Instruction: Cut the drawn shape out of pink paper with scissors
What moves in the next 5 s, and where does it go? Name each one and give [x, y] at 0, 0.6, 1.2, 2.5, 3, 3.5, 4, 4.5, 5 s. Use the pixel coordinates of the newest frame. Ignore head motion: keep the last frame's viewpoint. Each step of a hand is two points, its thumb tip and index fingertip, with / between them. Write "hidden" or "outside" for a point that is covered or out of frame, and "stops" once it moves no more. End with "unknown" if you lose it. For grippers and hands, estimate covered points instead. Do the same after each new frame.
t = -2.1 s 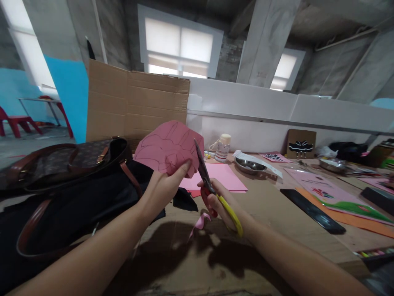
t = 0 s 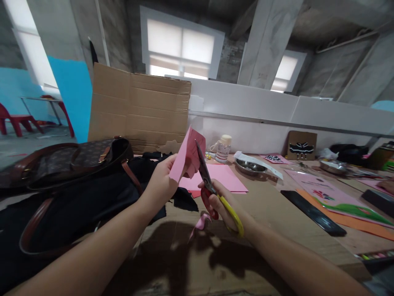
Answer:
pink paper with drawn outline: [189, 154] [188, 151] [187, 149] [177, 141] [177, 143] [179, 142] [182, 143] stops
left hand: [191, 160]/[190, 171] [191, 156]/[188, 171] [186, 155]/[183, 169] [184, 151]/[179, 166] [184, 147]/[182, 160] [182, 148]/[180, 153] [185, 150]/[183, 157] stops

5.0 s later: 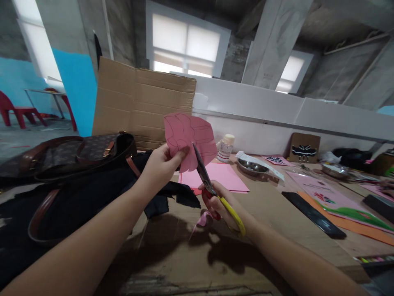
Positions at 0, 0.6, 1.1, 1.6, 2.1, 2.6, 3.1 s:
left hand: [191, 148]/[188, 154] [191, 148]/[189, 152] [192, 148]/[188, 156] [196, 152]/[192, 157] [197, 155]/[190, 162] stops

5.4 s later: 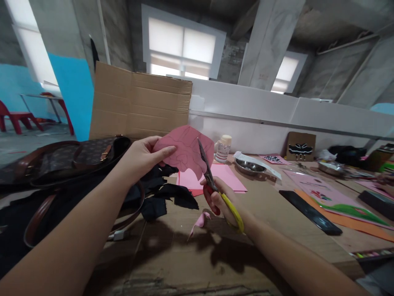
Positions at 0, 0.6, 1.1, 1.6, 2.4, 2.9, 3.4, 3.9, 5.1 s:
pink paper with drawn outline: [187, 150] [187, 154] [186, 155] [186, 155] [188, 156] [193, 159] stops
left hand: [177, 149]/[175, 144] [181, 157]/[181, 154] [181, 159]/[181, 155] [182, 159]/[180, 156] [182, 156]/[182, 152] [187, 161]/[186, 161] [188, 163]/[187, 164] stops

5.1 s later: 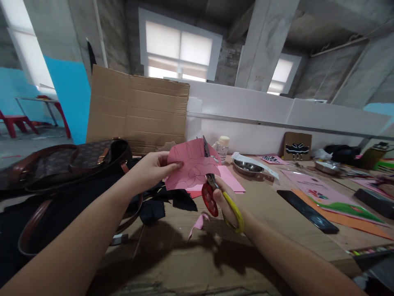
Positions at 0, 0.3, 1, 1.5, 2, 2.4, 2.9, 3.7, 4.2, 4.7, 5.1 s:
pink paper with drawn outline: [191, 164] [192, 164] [191, 164] [191, 164] [191, 164] [192, 164] [192, 164] [191, 164] [188, 163] [186, 167] [186, 171]
left hand: [186, 165]/[185, 166] [186, 165]/[185, 168] [187, 165]/[186, 166] [186, 165]/[186, 166] [187, 166]/[184, 168] [186, 165]/[184, 168] [186, 165]/[185, 168] [185, 165]/[183, 167] [183, 163]/[182, 164] [182, 164]/[180, 169] [182, 165]/[178, 174]
right hand: [210, 191]/[203, 192] [210, 192]/[205, 193] [211, 188]/[203, 189] [212, 188]/[202, 186] stops

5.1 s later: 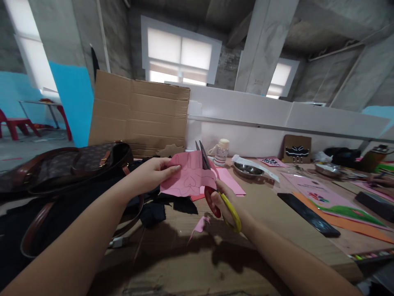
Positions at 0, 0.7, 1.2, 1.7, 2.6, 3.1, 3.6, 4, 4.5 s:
pink paper with drawn outline: [187, 173] [185, 173] [186, 173] [186, 173] [186, 173] [186, 172] [188, 182] [195, 197] [201, 174]
scissors with red and yellow handles: [211, 185] [211, 185] [211, 185] [211, 185] [211, 185] [210, 184] [222, 177] [214, 184] [224, 177]
left hand: [183, 168]/[179, 177] [183, 167]/[179, 175] [182, 167]/[177, 175] [182, 168]/[177, 177] [184, 169]/[179, 178] [180, 167]/[181, 171] [186, 176]/[180, 179] [200, 178]/[196, 176] [200, 180]/[196, 186]
right hand: [211, 192]/[211, 196] [209, 191]/[210, 194] [207, 191]/[211, 193] [209, 191]/[212, 195] [211, 191]/[207, 193] [208, 190]/[211, 195] [217, 176]/[213, 175] [209, 198]/[204, 185] [213, 178]/[213, 181]

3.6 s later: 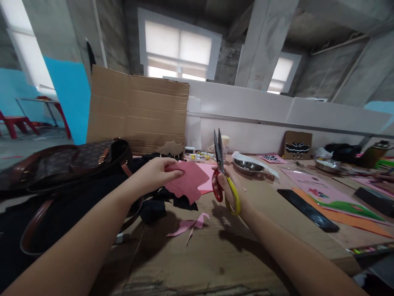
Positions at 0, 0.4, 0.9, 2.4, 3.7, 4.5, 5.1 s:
pink paper with drawn outline: [187, 179] [194, 194] [201, 171] [181, 140] [185, 141] stops
scissors with red and yellow handles: [222, 173] [214, 180] [224, 174] [205, 186] stops
left hand: [185, 172]/[180, 176] [200, 175]/[195, 173] [200, 177]/[196, 183] [174, 146]/[174, 148] [178, 149]/[178, 151] stops
right hand: [217, 173]/[213, 171] [209, 195]/[204, 182] [213, 175]/[213, 178] [201, 195]/[196, 188] stops

